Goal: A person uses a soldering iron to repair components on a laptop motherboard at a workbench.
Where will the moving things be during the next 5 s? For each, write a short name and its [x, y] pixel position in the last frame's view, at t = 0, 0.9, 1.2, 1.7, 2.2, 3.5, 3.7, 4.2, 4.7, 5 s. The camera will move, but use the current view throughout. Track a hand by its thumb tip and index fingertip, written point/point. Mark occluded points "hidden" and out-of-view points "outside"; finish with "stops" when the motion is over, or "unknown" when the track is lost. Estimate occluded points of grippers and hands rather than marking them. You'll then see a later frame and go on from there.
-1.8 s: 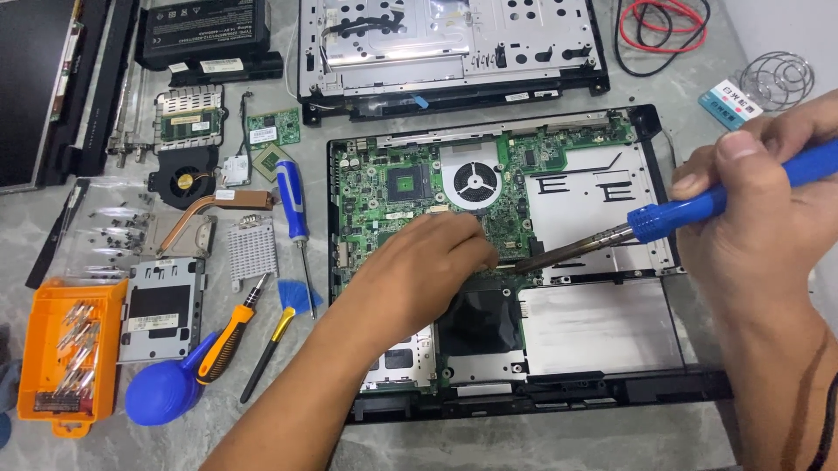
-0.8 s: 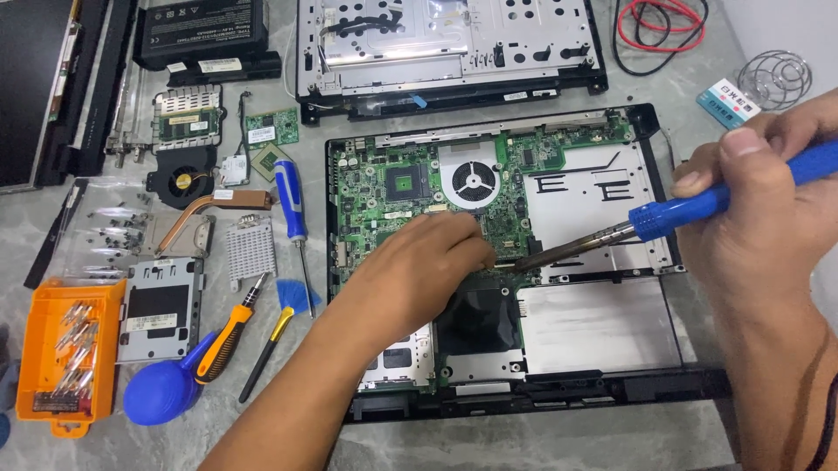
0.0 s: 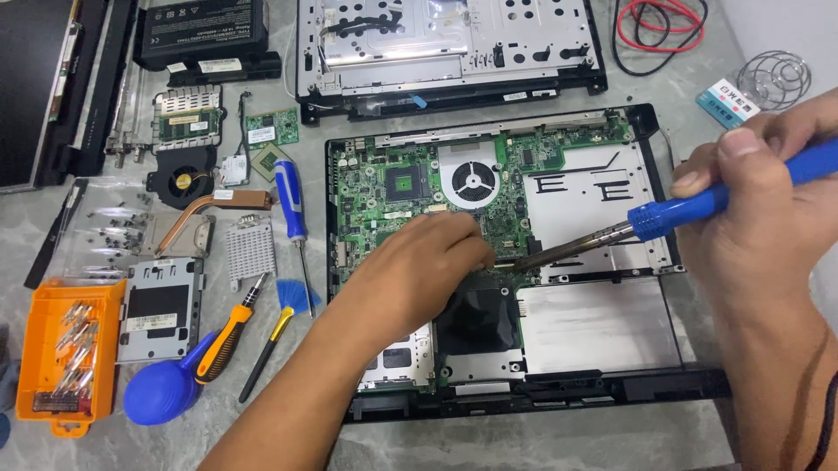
left hand: [460, 268]/[482, 254] [460, 269]/[484, 253] [460, 269]/[482, 252] [463, 269]/[483, 253] [464, 267]/[484, 250] [466, 266]/[492, 241] [420, 264]/[497, 237] [449, 264]/[497, 237] [458, 262]/[495, 240] [450, 261]/[495, 242]

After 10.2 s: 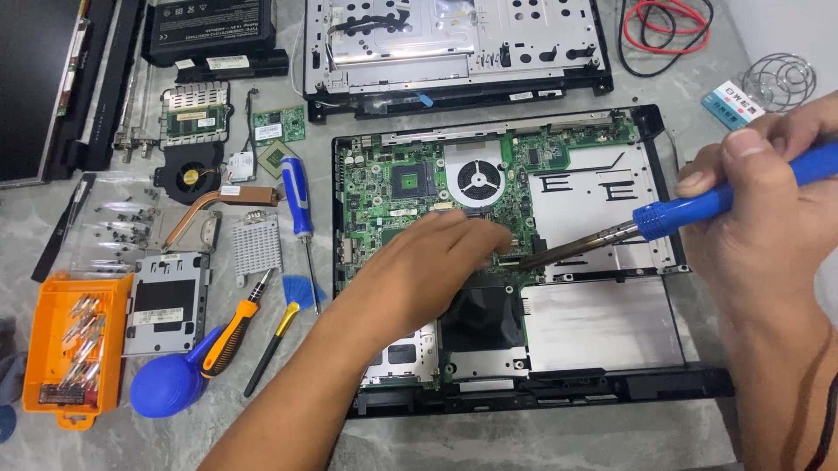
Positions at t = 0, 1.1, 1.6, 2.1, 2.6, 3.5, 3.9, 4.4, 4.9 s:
left hand: [462, 262]/[501, 248] [469, 258]/[505, 246] [466, 259]/[506, 246] [463, 262]/[503, 248] [466, 261]/[503, 252] [480, 256]/[506, 257] [478, 258]/[505, 255] [487, 241]/[508, 267] [481, 245]/[509, 259]

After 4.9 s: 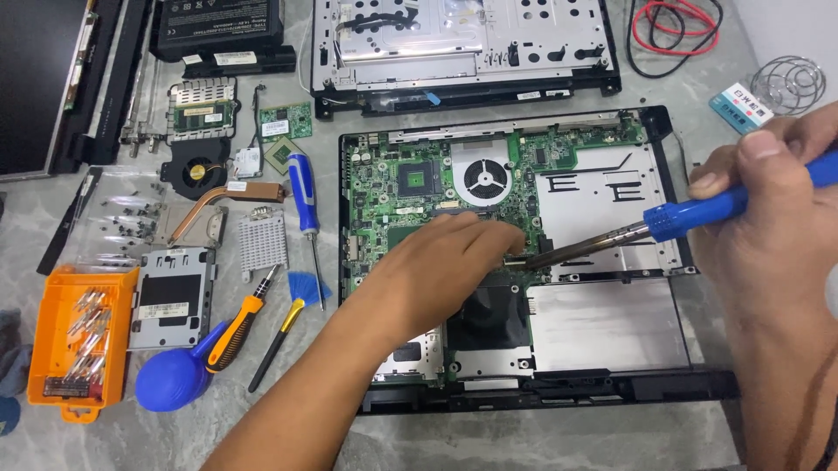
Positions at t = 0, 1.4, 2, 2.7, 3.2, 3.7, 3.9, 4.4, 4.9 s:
blue-handled soldering iron: [666, 220] [668, 220] [666, 218] [670, 218] [691, 206] [808, 160] outside [814, 335] [786, 328]
small blue spool of solder wire: hidden hidden hidden hidden hidden [402, 203] [396, 212] [396, 233] [397, 236]
left hand: [490, 244]/[517, 259] [489, 240]/[511, 252] [490, 239]/[514, 252] [490, 247]/[506, 254] [469, 244]/[485, 240] [417, 204]/[422, 195] [417, 215]/[420, 206] [432, 245]/[408, 211] [426, 237]/[419, 213]
right hand: [753, 142]/[790, 156] [761, 138]/[800, 155] [760, 138]/[792, 154] [763, 139]/[799, 151] [796, 126]/[826, 142] outside outside [820, 436]/[764, 406] outside/[761, 392]

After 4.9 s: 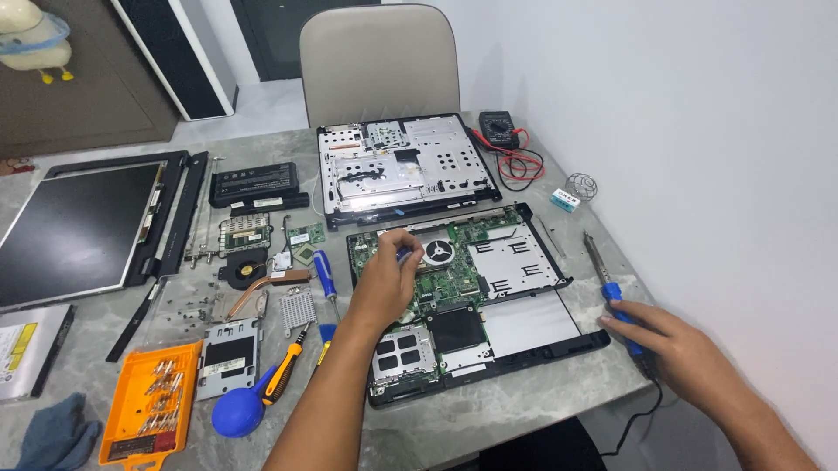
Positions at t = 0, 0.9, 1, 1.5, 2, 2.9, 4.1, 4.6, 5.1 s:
small blue spool of solder wire: [403, 258] [365, 385] [373, 424] outside outside outside [343, 411] [340, 403] [337, 401]
thin metal tweezers: [551, 235] [551, 235] [551, 235] [551, 235] [551, 235] [551, 235] [560, 248] [561, 246] [495, 289]
left hand: [418, 255]/[413, 245] [380, 372]/[355, 367] [389, 401]/[357, 401] outside outside [435, 451]/[426, 461] [355, 407]/[340, 396] [352, 405]/[343, 402] [350, 407]/[341, 405]
right hand: [677, 354]/[605, 321] [681, 369]/[686, 363] [659, 375]/[666, 372] [485, 448]/[506, 422] [489, 464]/[510, 420] outside/[457, 426] [547, 233]/[557, 236] [553, 238]/[550, 233] [492, 282]/[487, 274]

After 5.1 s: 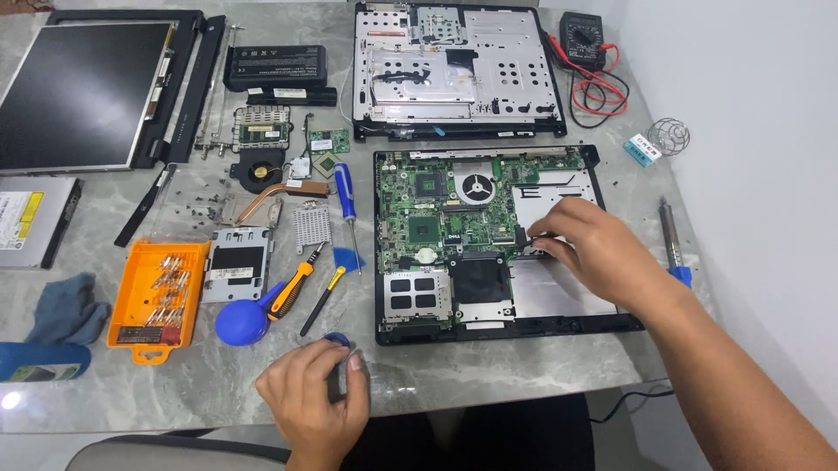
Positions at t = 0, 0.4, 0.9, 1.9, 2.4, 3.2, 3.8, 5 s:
thin metal tweezers: [532, 243] [518, 246] [516, 245] [502, 242] [501, 229] stops
right hand: [536, 244]/[532, 232] [524, 245]/[524, 240] [523, 245]/[523, 239] [508, 244]/[508, 237] [512, 236]/[511, 231] [508, 230]/[509, 227] [512, 231]/[513, 228] [514, 233]/[513, 228]

